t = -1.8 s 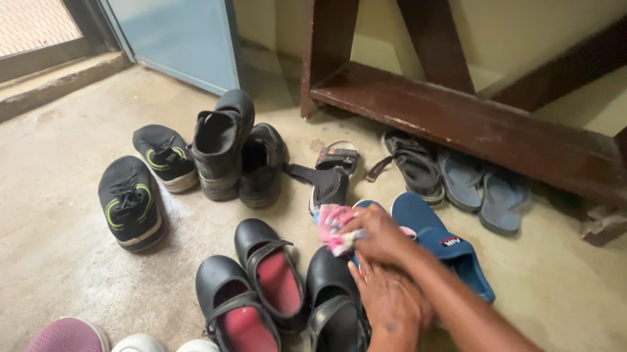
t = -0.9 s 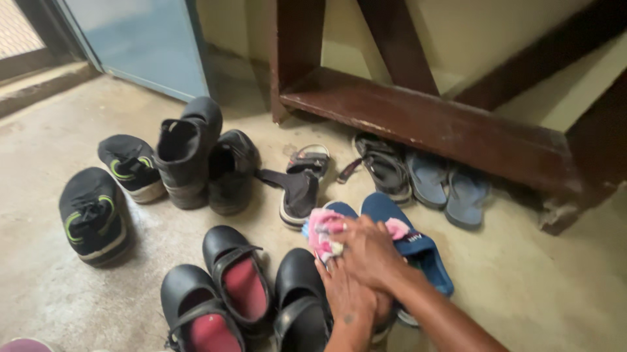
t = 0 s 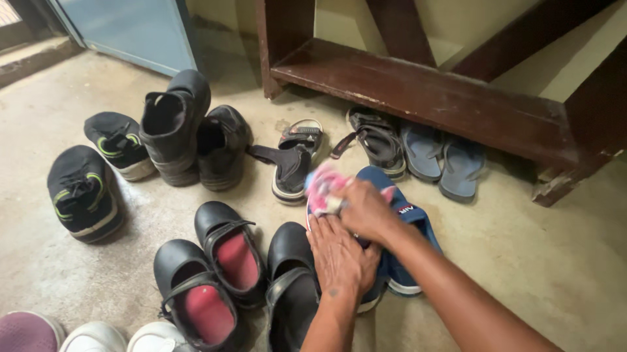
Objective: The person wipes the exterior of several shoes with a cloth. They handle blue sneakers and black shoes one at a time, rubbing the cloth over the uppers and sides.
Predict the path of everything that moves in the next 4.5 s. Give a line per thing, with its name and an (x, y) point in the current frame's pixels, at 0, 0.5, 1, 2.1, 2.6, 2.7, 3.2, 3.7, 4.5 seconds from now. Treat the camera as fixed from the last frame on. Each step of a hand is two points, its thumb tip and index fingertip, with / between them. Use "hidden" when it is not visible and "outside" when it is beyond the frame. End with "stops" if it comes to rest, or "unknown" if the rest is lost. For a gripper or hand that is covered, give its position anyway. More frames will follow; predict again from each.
pink and blue cloth: (328, 190) (335, 181) (331, 206) (324, 189) (329, 206) (331, 190) (334, 216) (360, 158) (351, 238)
blue slip-on sneaker: (351, 244) (360, 266) (354, 262) (351, 260) (348, 256) (346, 257) (337, 233) (349, 256) (347, 244)
blue slip-on sneaker: (402, 227) (402, 227) (405, 227) (403, 225) (401, 222) (400, 220) (402, 225) (419, 230) (419, 230)
left hand: (380, 240)/(327, 213) (358, 225)/(313, 173) (349, 238)/(352, 221) (332, 208)/(326, 184) (337, 240)/(339, 215) (330, 208)/(329, 187) (346, 245)/(346, 238) (381, 210)/(358, 160) (350, 248)/(324, 208)
right hand: (348, 207)/(328, 193) (330, 193)/(327, 178) (360, 219)/(360, 201) (356, 212)/(358, 202) (356, 213)/(355, 194) (357, 214)/(355, 203) (348, 215)/(355, 192) (365, 165)/(361, 152) (372, 239)/(367, 232)

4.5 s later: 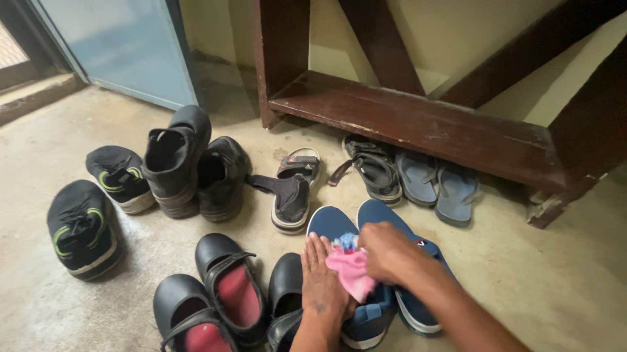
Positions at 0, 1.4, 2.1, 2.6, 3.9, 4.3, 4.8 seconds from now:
pink and blue cloth: (352, 267) (377, 247) (379, 237) (421, 258) (429, 249) (393, 259) (348, 315)
blue slip-on sneaker: (348, 274) (342, 264) (343, 266) (342, 265) (346, 269) (342, 256) (339, 255)
left hand: (351, 277)/(324, 236) (414, 280)/(351, 225) (405, 278)/(352, 227) (402, 273)/(349, 227) (391, 265)/(385, 236) (375, 267)/(336, 241) (361, 247)/(334, 227)
right hand: (373, 267)/(367, 259) (390, 254)/(371, 222) (383, 235)/(371, 229) (420, 259)/(417, 247) (427, 256)/(447, 253) (397, 282)/(413, 254) (358, 324)/(374, 298)

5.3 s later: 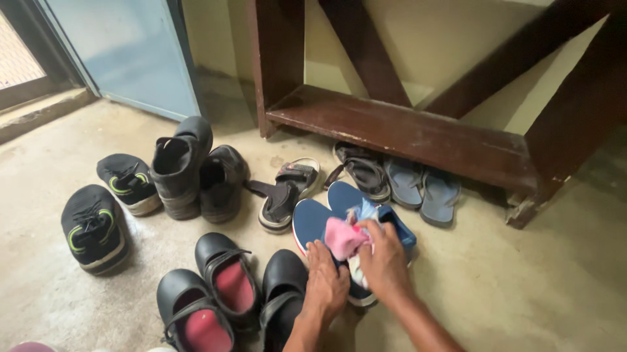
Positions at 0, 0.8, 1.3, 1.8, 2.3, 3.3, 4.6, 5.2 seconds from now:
pink and blue cloth: (347, 238) (316, 218) (337, 259) (306, 223) (394, 222) (362, 219) (379, 225) (381, 231)
blue slip-on sneaker: (328, 246) (348, 259) (349, 276) (344, 285) (346, 265) (334, 245) (334, 245) (337, 250)
blue slip-on sneaker: (377, 220) (377, 220) (377, 220) (377, 220) (382, 232) (385, 255) stops
left hand: (342, 266)/(317, 242) (352, 264)/(322, 237) (341, 287)/(333, 254) (345, 276)/(324, 249) (341, 275)/(320, 245) (376, 252)/(336, 215) (379, 256)/(334, 219) (380, 256)/(336, 220)
right hand: (367, 241)/(360, 223) (339, 230)/(321, 220) (361, 258)/(347, 251) (318, 236)/(311, 229) (404, 223)/(397, 213) (367, 241)/(364, 227) (384, 236)/(392, 231) (395, 237)/(393, 234)

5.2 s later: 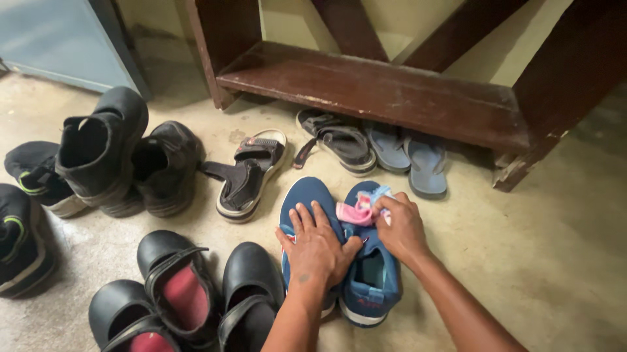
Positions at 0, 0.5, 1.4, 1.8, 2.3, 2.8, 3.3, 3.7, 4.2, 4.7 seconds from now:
pink and blue cloth: (362, 208) (378, 219) (304, 137) (316, 202) (308, 209) (304, 220) (284, 213) (295, 191) (297, 174) (304, 191)
blue slip-on sneaker: (312, 240) (313, 238) (323, 238) (321, 251) (325, 255) (322, 261) (325, 265) (325, 260) (322, 257) (318, 291)
left hand: (362, 241)/(309, 202) (359, 243)/(312, 205) (326, 178)/(314, 160) (335, 240)/(283, 203) (349, 234)/(277, 192) (349, 250)/(284, 216) (342, 259)/(292, 216) (349, 259)/(280, 207) (349, 255)/(288, 217) (342, 230)/(298, 168)
right hand: (378, 215)/(376, 211) (384, 247)/(387, 233) (301, 154)/(292, 145) (330, 203)/(318, 176) (314, 204)/(300, 198) (307, 217)/(298, 210) (300, 224)/(304, 211) (314, 204)/(307, 180) (311, 196)/(306, 176) (303, 179)/(292, 176)

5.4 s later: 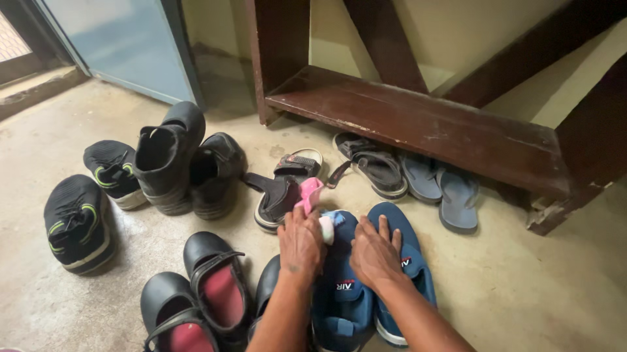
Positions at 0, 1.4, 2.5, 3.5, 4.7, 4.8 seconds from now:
pink and blue cloth: (317, 205) (348, 275) (321, 218) (323, 214) (362, 232) (358, 220)
blue slip-on sneaker: (343, 279) (344, 300) (346, 298) (349, 285) (332, 284) (330, 283)
blue slip-on sneaker: (404, 272) (398, 270) (408, 264) (408, 264) (394, 284) (393, 285)
left hand: (318, 229)/(320, 213) (350, 277)/(345, 269) (373, 291)/(314, 235) (360, 291)/(316, 237) (394, 291)/(336, 230) (387, 290)/(338, 229)
right hand: (355, 243)/(359, 226) (349, 252)/(348, 229) (345, 230)/(324, 206) (340, 221)/(332, 201) (380, 245)/(368, 235) (381, 230)/(369, 222)

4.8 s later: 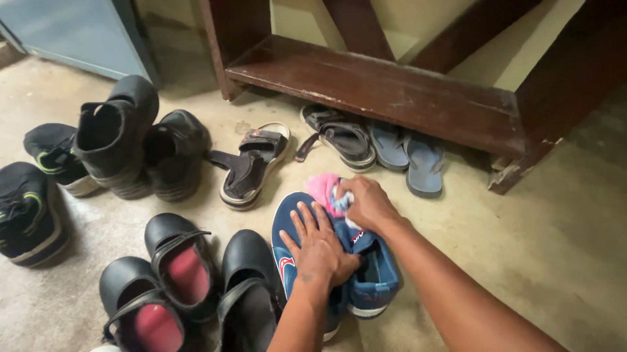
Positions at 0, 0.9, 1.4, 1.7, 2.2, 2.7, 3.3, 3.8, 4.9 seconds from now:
pink and blue cloth: (330, 194) (342, 201) (316, 201) (341, 200) (355, 218) (359, 197) (358, 199) (350, 206) (395, 210)
blue slip-on sneaker: (304, 256) (302, 253) (304, 256) (305, 260) (318, 267) (310, 266) (309, 266) (315, 271) (315, 259)
left hand: (359, 259)/(310, 203) (360, 269)/(314, 208) (354, 264)/(315, 214) (358, 266)/(310, 209) (368, 269)/(302, 213) (363, 269)/(297, 210) (363, 271)/(296, 210) (347, 257)/(317, 213) (358, 241)/(290, 207)
right hand: (354, 203)/(341, 195) (371, 192)/(362, 186) (323, 221)/(316, 210) (365, 217)/(356, 205) (354, 218)/(346, 204) (370, 217)/(375, 204) (375, 211)/(372, 200) (307, 226)/(298, 206) (394, 227)/(393, 216)

